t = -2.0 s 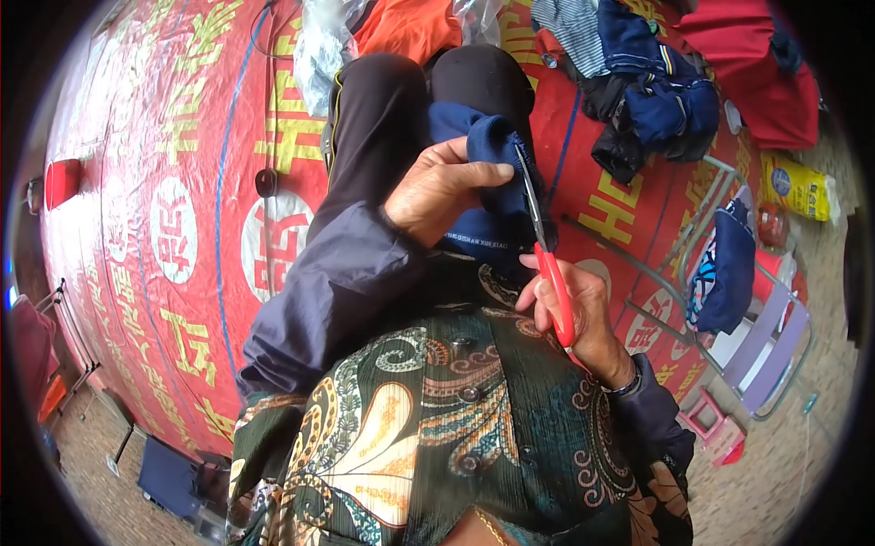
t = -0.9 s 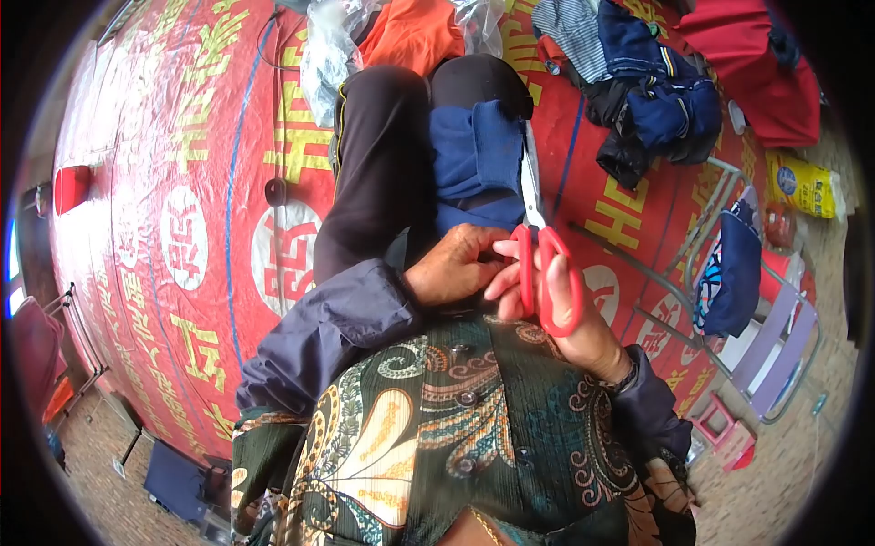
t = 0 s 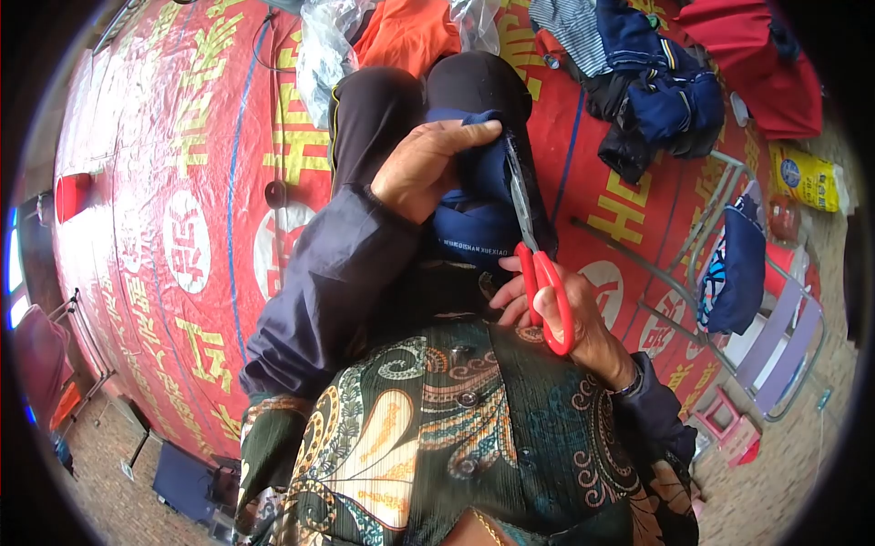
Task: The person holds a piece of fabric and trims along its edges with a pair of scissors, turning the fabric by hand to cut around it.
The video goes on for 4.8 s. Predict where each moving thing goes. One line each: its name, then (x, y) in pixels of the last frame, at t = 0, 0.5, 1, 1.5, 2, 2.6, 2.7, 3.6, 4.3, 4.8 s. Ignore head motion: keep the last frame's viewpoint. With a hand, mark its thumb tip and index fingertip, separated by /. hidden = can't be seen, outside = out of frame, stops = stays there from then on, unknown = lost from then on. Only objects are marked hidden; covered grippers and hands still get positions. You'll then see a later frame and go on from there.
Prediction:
red-handled scissors: (532, 246) (546, 252) (554, 255) (555, 252) (557, 249) (548, 248) (546, 247) (528, 279) (515, 278) (545, 265)
navy blue fabric piece: (479, 171) (491, 169) (500, 179) (505, 175) (502, 175) (505, 175) (505, 175) (480, 213) (470, 193) (459, 159)
left hand: (490, 124)/(502, 133) (500, 143)/(507, 130) (515, 174)/(526, 152) (520, 181)/(529, 150) (525, 190)/(533, 159) (526, 187)/(534, 155) (523, 184)/(530, 155) (476, 198)/(457, 176) (424, 157)/(422, 147) (404, 121)/(421, 114)
right hand: (537, 282)/(508, 263) (560, 288)/(522, 266) (565, 291)/(531, 271) (581, 290)/(532, 266) (566, 287)/(539, 266) (545, 273)/(525, 265) (541, 269)/(521, 265) (532, 318)/(551, 273) (531, 311)/(548, 263) (539, 310)/(557, 262)

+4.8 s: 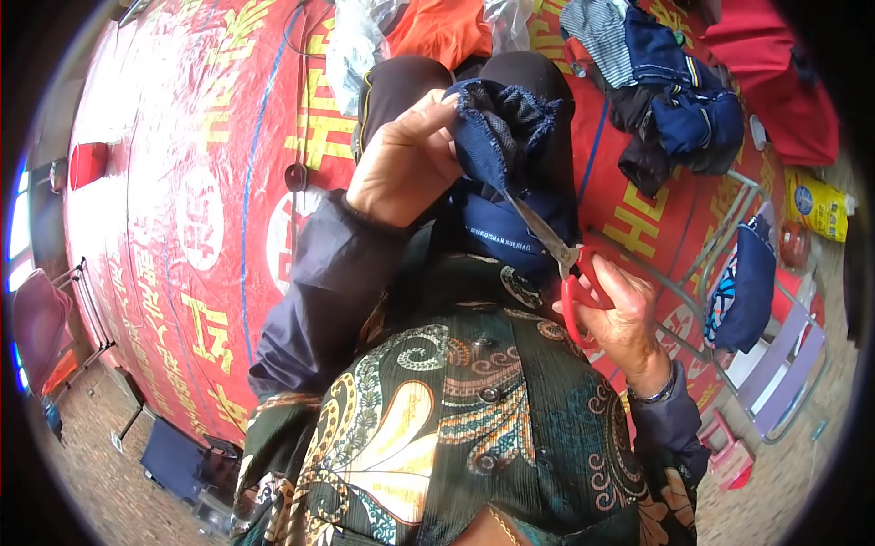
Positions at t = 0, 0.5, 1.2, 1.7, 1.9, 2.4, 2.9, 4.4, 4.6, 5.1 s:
red-handled scissors: (569, 259) (590, 243) (579, 241) (579, 223) (576, 220) (582, 218) (581, 222) (580, 245) stops
navy blue fabric piece: (500, 143) (549, 123) (547, 119) (532, 120) (532, 120) (532, 120) (532, 120) (540, 130) stops
left hand: (450, 102)/(467, 97) (547, 89)/(545, 84) (553, 109)/(565, 107) (519, 177)/(521, 172) (542, 263)/(557, 254) (540, 252)/(554, 251) (529, 189)/(526, 173) (550, 150)/(558, 136) (551, 163)/(559, 143) (548, 165)/(555, 148)
right hand: (561, 304)/(581, 258) (587, 276)/(578, 293) (569, 287)/(553, 257) (587, 255)/(548, 240) (588, 249)/(544, 236) (609, 241)/(541, 229) (601, 251)/(545, 235) (600, 277)/(553, 266) (588, 277)/(556, 268) (594, 281)/(567, 277)

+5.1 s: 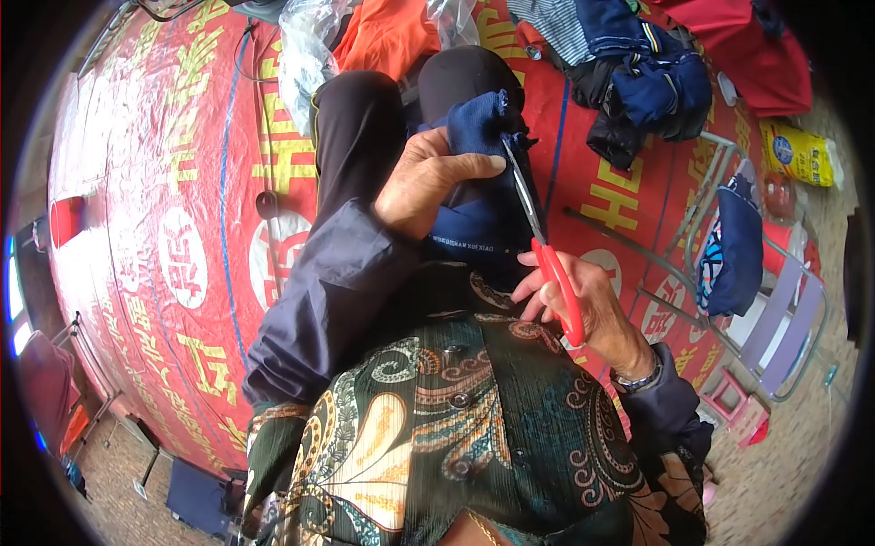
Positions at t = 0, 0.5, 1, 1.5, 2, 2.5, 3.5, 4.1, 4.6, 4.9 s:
red-handled scissors: (541, 243) (538, 245) (537, 237) (532, 239) (536, 236) (534, 214) (522, 215) (520, 228) (515, 237) (514, 245)
navy blue fabric piece: (483, 135) (479, 132) (492, 142) (489, 141) (502, 146) (473, 145) (473, 145) (473, 145) (471, 157) (469, 165)
left hand: (495, 166)/(502, 145) (488, 158)/(498, 132) (505, 170)/(516, 139) (505, 169)/(519, 137) (503, 164)/(512, 143) (513, 268)/(528, 259) (507, 258)/(512, 247) (499, 260)/(507, 244) (465, 142)/(464, 139) (476, 138)/(491, 137)
right hand: (553, 285)/(533, 276) (558, 298)/(531, 277) (550, 273)/(519, 262) (531, 273)/(509, 258) (541, 258)/(510, 251) (558, 232)/(500, 236) (547, 227)/(493, 241) (552, 249)/(481, 246) (539, 262)/(486, 255) (521, 278)/(490, 264)

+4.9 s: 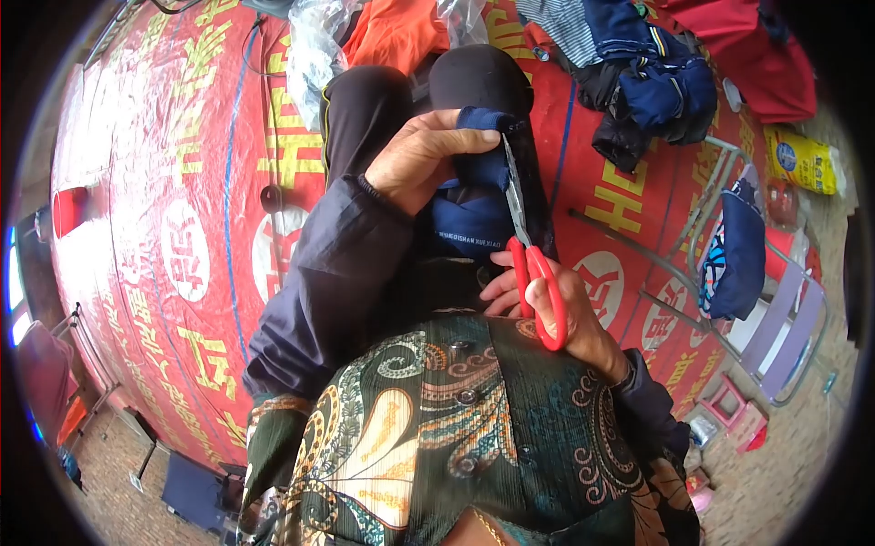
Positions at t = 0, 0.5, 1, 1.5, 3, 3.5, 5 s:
red-handled scissors: (524, 240) (526, 245) (525, 239) (528, 236) (533, 239) (549, 234) (550, 215)
navy blue fabric piece: (481, 158) (478, 147) (484, 146) (487, 146) (488, 153) (502, 157) (518, 140)
left hand: (488, 134)/(502, 133) (477, 138)/(492, 116) (488, 141)/(497, 119) (498, 149)/(506, 127) (490, 128)/(500, 117) (469, 133)/(466, 146) (498, 255)/(504, 240)
right hand: (531, 272)/(499, 259) (546, 286)/(503, 263) (545, 267)/(500, 256) (540, 265)/(502, 254) (532, 271)/(515, 260) (556, 262)/(522, 259) (572, 232)/(507, 240)

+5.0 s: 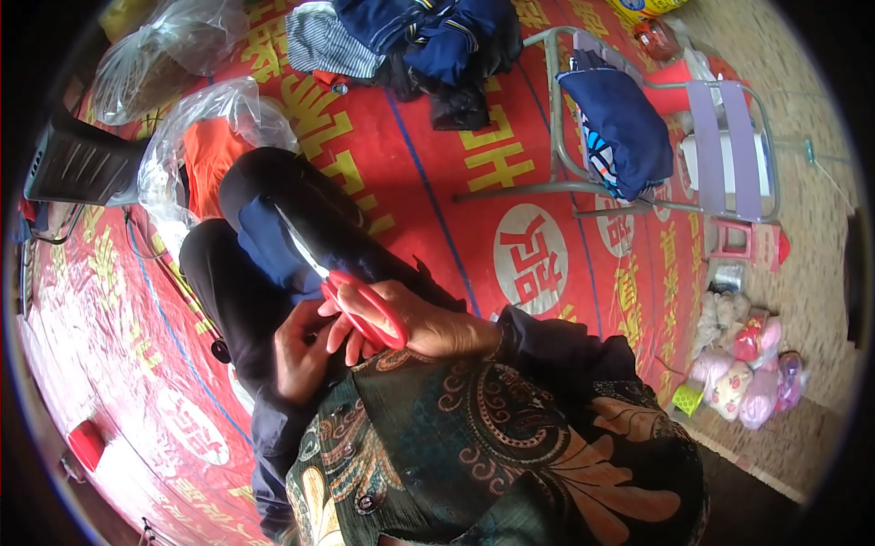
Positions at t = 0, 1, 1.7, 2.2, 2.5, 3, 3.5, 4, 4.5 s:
left hand: (336, 326)/(337, 309) (323, 303)/(327, 308) (321, 307)/(337, 304) (307, 308)/(322, 308) (308, 300)/(318, 309) (295, 307)/(303, 311) (201, 244)/(196, 238) (219, 199)/(218, 199) (223, 204)/(217, 206)
right hand: (341, 286)/(325, 315) (351, 273)/(332, 315) (351, 274)/(339, 324) (336, 279)/(322, 321) (328, 282)/(316, 317) (329, 277)/(318, 309) stops

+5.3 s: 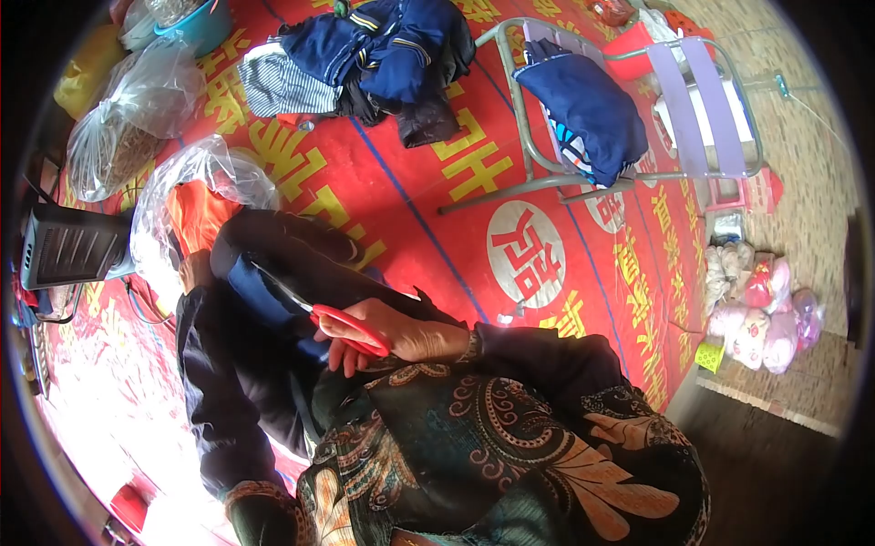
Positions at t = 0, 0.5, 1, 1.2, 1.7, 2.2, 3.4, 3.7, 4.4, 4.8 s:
left hand: (235, 230)/(234, 230) (236, 217)/(241, 215) (228, 209)/(238, 202) (219, 199)/(231, 192) (208, 184)/(201, 177) (252, 230)/(270, 233) (245, 286)/(249, 286) (238, 313)/(241, 314) (238, 331)/(243, 339) (315, 350)/(315, 345)

